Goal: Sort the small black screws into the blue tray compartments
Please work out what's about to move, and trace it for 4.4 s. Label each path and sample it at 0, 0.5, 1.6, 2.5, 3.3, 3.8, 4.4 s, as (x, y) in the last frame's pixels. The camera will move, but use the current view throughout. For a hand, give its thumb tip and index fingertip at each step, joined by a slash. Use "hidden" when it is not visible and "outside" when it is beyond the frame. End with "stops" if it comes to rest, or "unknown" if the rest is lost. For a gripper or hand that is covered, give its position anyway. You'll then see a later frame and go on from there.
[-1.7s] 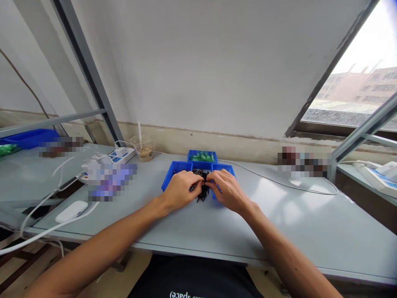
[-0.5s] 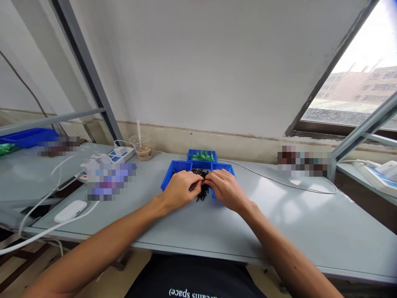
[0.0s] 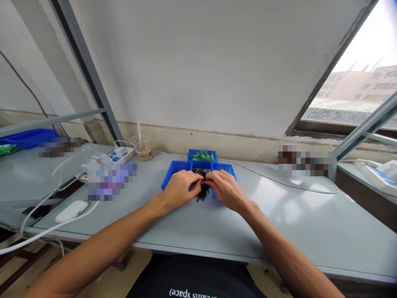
small black screw: (205, 179) (204, 178) (205, 179) (204, 179) (204, 178) (226, 162) hidden
left hand: (201, 182)/(204, 183) (202, 183)/(205, 184) (203, 184)/(205, 185) (203, 184)/(204, 185) (203, 183)/(204, 185) (204, 189)/(206, 187) (204, 197)/(204, 195)
right hand: (207, 181)/(206, 184) (206, 180)/(206, 183) (206, 181)/(209, 188) (206, 181)/(206, 185) (206, 181)/(206, 185) (228, 163)/(225, 163) (221, 166)/(220, 166)

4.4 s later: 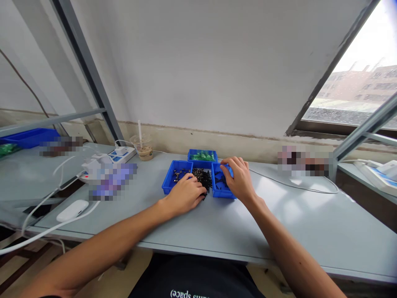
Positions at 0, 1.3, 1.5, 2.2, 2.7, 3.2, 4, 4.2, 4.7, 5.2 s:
left hand: (205, 196)/(205, 195) (203, 181)/(205, 180) stops
right hand: (222, 166)/(220, 166) (207, 181)/(208, 185) (206, 182)/(207, 187) (207, 181)/(207, 184) (208, 179)/(208, 182) (209, 178)/(209, 183) (206, 179)/(206, 179) (208, 177)/(207, 180) (207, 178)/(206, 179) (206, 182)/(207, 180)

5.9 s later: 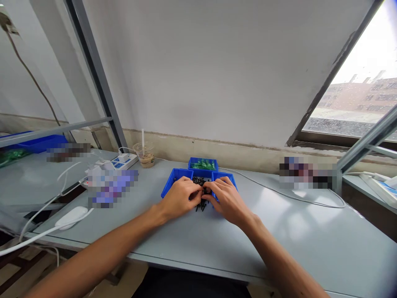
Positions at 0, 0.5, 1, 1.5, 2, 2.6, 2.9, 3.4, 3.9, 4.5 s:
left hand: (201, 193)/(200, 197) (201, 193)/(199, 198) (201, 193)/(201, 198) (201, 193)/(200, 198) (203, 194)/(197, 201) (204, 195)/(201, 199) (203, 195)/(199, 201) (202, 192)/(203, 191) stops
right hand: (204, 192)/(206, 193) (204, 191)/(205, 192) (205, 191)/(206, 195) (206, 190)/(207, 196) (205, 191)/(209, 199) (207, 190)/(210, 200) (207, 190)/(210, 201) (206, 190)/(204, 190) stops

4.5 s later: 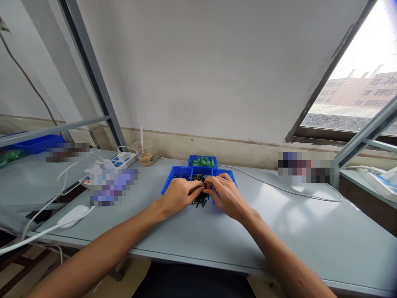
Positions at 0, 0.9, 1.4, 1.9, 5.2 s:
left hand: (203, 188)/(204, 187) (202, 185)/(202, 185) (201, 185)/(202, 185) (202, 186)/(202, 186) (201, 201)/(202, 200)

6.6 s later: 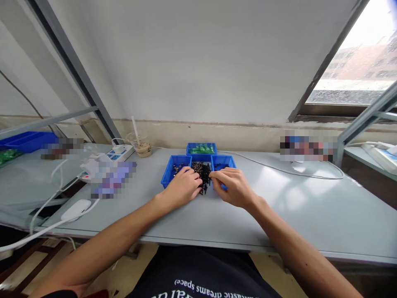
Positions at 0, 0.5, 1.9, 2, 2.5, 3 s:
left hand: (201, 189)/(199, 187) (202, 189)/(201, 188) (205, 179)/(206, 178) (205, 179)/(207, 178) (205, 175)/(207, 174) (202, 175)/(204, 177)

